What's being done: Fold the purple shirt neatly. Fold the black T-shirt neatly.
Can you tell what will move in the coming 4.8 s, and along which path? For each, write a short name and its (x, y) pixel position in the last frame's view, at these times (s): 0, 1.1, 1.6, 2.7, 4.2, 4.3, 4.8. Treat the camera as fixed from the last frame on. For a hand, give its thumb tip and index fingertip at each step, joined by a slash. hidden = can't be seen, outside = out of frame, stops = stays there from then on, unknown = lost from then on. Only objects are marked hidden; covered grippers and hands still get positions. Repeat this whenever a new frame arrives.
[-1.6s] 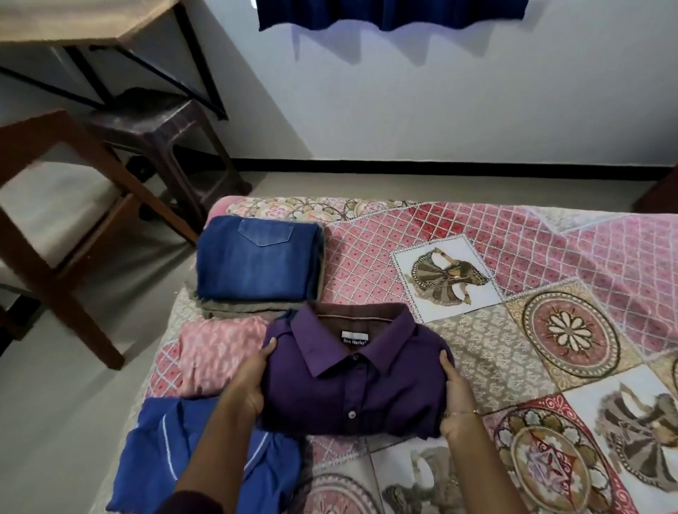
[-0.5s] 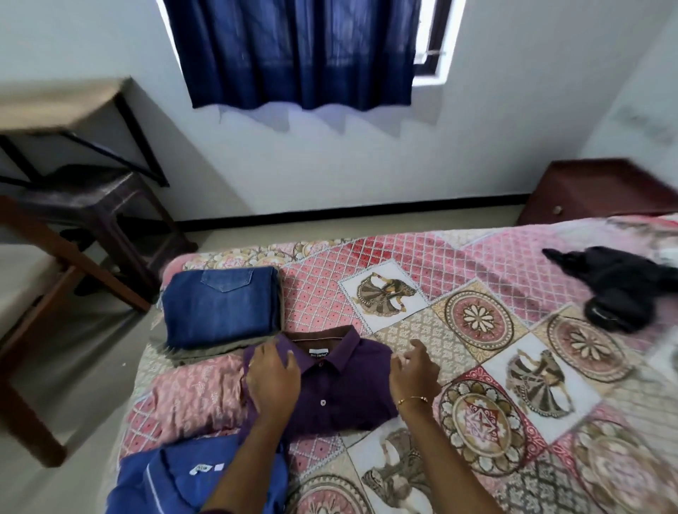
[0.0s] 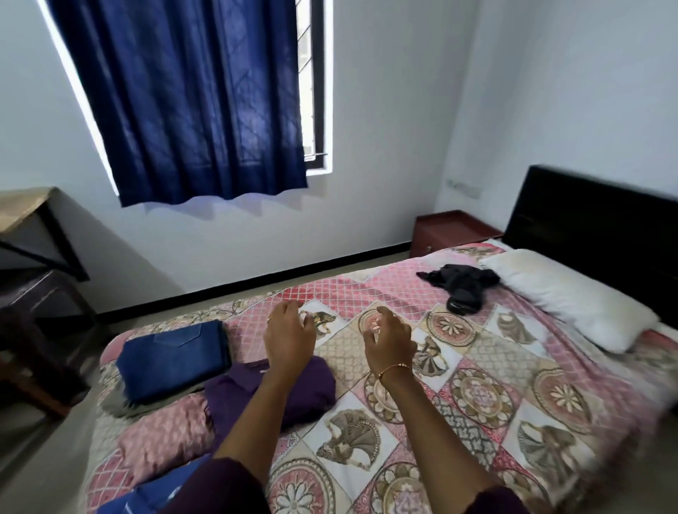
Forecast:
black polo T-shirt: (462, 284) (462, 284) (462, 284) (462, 284) (522, 223) (528, 224) (526, 242)
left hand: (303, 313)/(296, 301) (591, 224)/(578, 217) (588, 198)/(578, 196) (477, 234)/(468, 228) (542, 197)/(506, 182) (548, 200)/(509, 185) (530, 167)/(526, 163)
right hand: (369, 325)/(380, 304) (665, 247)/(666, 232) (649, 214)/(647, 206) (494, 240)/(488, 238) (536, 149)/(543, 139) (554, 131)/(564, 118) (576, 119)/(588, 112)

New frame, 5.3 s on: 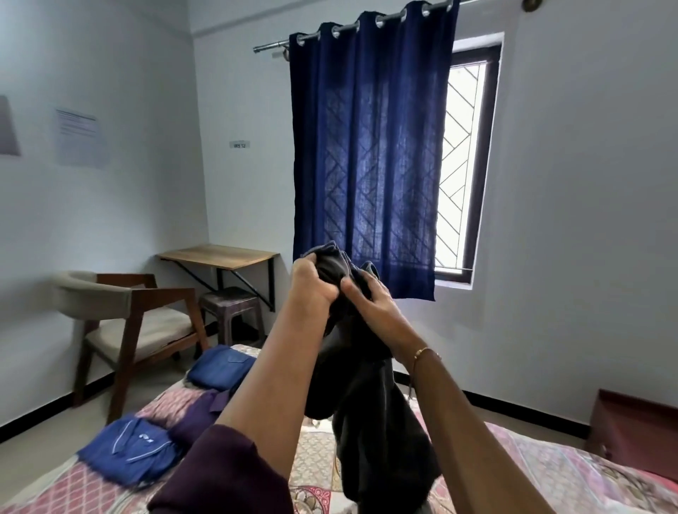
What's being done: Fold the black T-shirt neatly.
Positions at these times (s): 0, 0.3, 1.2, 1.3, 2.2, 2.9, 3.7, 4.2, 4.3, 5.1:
black polo T-shirt: (369, 397) (353, 376) (385, 399) (373, 404) (341, 410) (294, 435) (286, 504) outside (299, 500) (283, 490)
left hand: (325, 260)/(339, 258) (318, 243)/(342, 247) (352, 289)/(353, 276) (355, 287)/(357, 274) (320, 306)/(326, 306) (258, 296)/(264, 305) (195, 342)/(207, 360) (202, 345)/(219, 327) (199, 334)/(213, 318) (275, 348)/(282, 343)
right hand: (334, 286)/(346, 275) (364, 300)/(363, 290) (394, 292)/(411, 301) (387, 286)/(407, 286) (349, 280)/(337, 292) (326, 417)/(321, 392) (417, 353)/(414, 352) (442, 377)/(439, 375) (447, 362)/(443, 364) (311, 287)/(324, 295)

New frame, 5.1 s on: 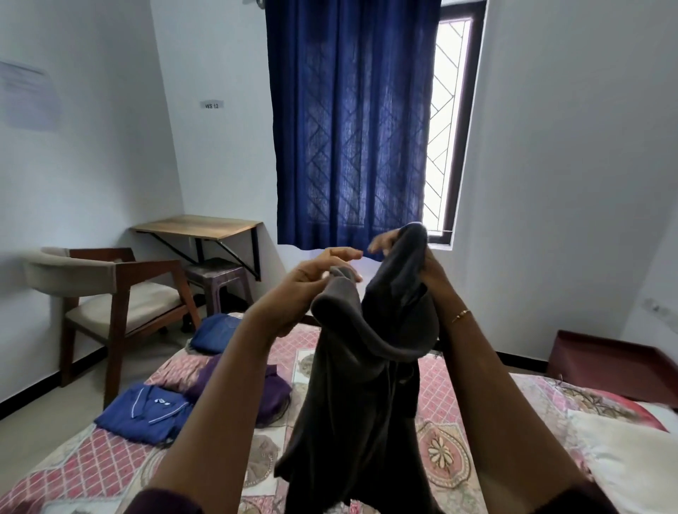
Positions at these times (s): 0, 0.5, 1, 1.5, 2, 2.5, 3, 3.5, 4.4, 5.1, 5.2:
black polo T-shirt: (360, 403) (359, 368) (354, 375) (312, 408) (283, 443) (330, 474) (374, 442) (374, 470) (349, 487) stops
left hand: (358, 287)/(362, 283) (362, 258)/(371, 260) (352, 268)/(371, 265) (313, 281)/(328, 272) (322, 255)/(332, 249) (304, 363)/(324, 356) (344, 369)/(355, 360) (360, 412)/(358, 388) (353, 419)/(345, 422) (391, 488)/(389, 489) (417, 493)/(414, 494)
right hand: (377, 236)/(379, 245) (393, 249)/(389, 252) (347, 278)/(341, 279) (313, 283)/(307, 291) (313, 259)/(302, 272) (411, 372)/(403, 379) (446, 388)/(441, 389) (445, 432)/(448, 437) (411, 495)/(406, 507) outside outside

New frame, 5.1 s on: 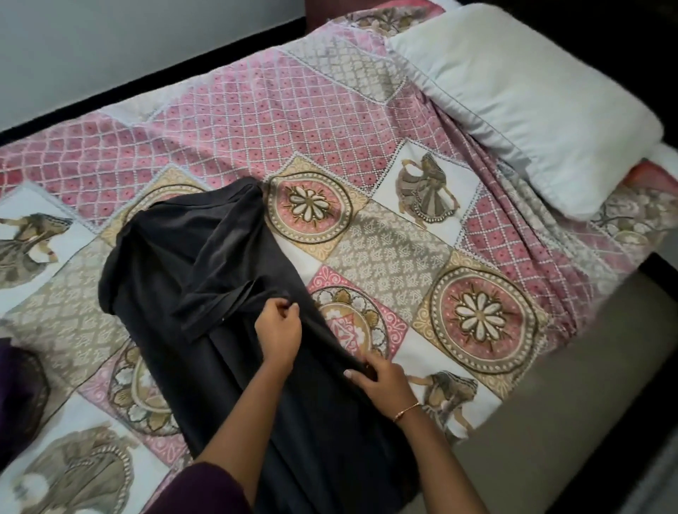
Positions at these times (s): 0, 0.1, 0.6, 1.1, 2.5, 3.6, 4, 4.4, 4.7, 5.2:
black polo T-shirt: (249, 355) (258, 356) (333, 325) (336, 328) (282, 318) (212, 216) (212, 216) (231, 254) (247, 281) (247, 306)
left hand: (300, 299)/(297, 300) (335, 278)/(332, 281) (431, 247)/(430, 247) (430, 244)/(430, 246) (189, 244)/(174, 235) (101, 133)/(66, 126) (178, 290)/(137, 306) (212, 340)/(204, 339) (200, 377)/(196, 382) (136, 504)/outside
right hand: (352, 363)/(363, 366) (382, 352)/(396, 366) (466, 367)/(473, 369) (499, 434)/(509, 441) (305, 225)/(304, 218) (243, 81)/(246, 69) (305, 240)/(308, 222) (323, 268)/(333, 241) (341, 316)/(363, 278) (373, 344)/(393, 304)

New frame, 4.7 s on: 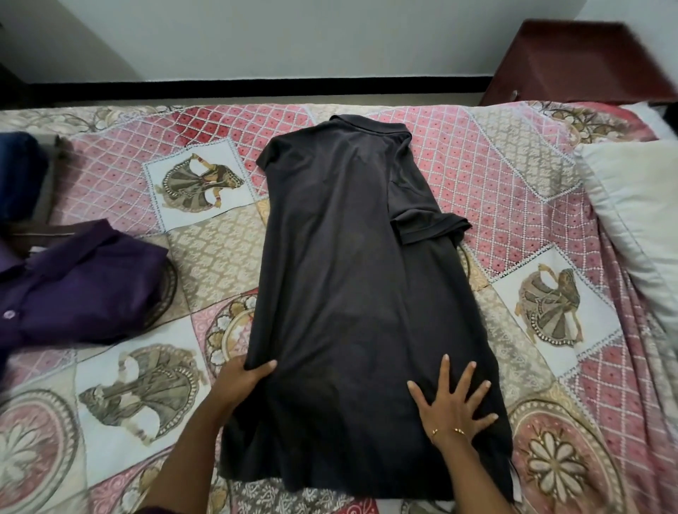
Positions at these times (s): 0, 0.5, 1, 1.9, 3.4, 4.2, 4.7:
black polo T-shirt: (355, 307) (345, 329) (348, 324) (359, 284) (358, 249) (362, 258) (354, 257)
left hand: (274, 362)/(267, 362) (186, 436)/(178, 449) (211, 464)/(184, 451) (358, 290)/(337, 227) (360, 294)/(335, 234) (362, 294)/(335, 230) (362, 292)/(334, 227)
right hand: (412, 379)/(448, 356) (430, 425)/(467, 398) (435, 434)/(471, 406) (390, 268)/(394, 248) (446, 162)/(449, 161) (453, 188)/(465, 177) (478, 228)/(510, 228)

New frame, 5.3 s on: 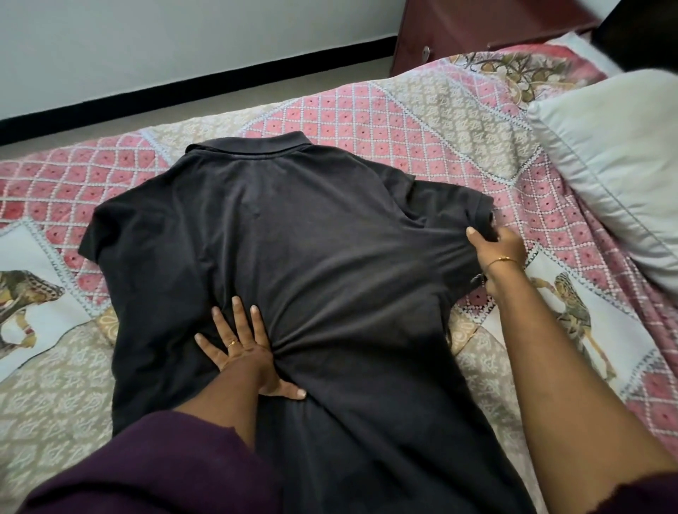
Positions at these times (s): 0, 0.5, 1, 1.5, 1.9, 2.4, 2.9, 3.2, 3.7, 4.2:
black polo T-shirt: (291, 350) (261, 336) (251, 336) (262, 339) (267, 342) (266, 336) (274, 376) (276, 395) (271, 398) (273, 420)
left hand: (309, 395)/(241, 309) (308, 396)/(247, 317) (305, 400)/(254, 320) (303, 401)/(256, 322) (302, 400)/(257, 318) (302, 399)/(257, 317) (309, 392)/(253, 303) (327, 336)/(290, 332) (356, 310)/(365, 307) (363, 310)/(355, 320)
right hand: (476, 226)/(483, 231) (279, 268)/(286, 280) (320, 234)/(332, 233) (371, 201)/(379, 195) (323, 164)/(314, 154) (336, 160)/(341, 151) (353, 324)/(366, 304) (422, 367)/(426, 350) (462, 479)/(476, 457) outside

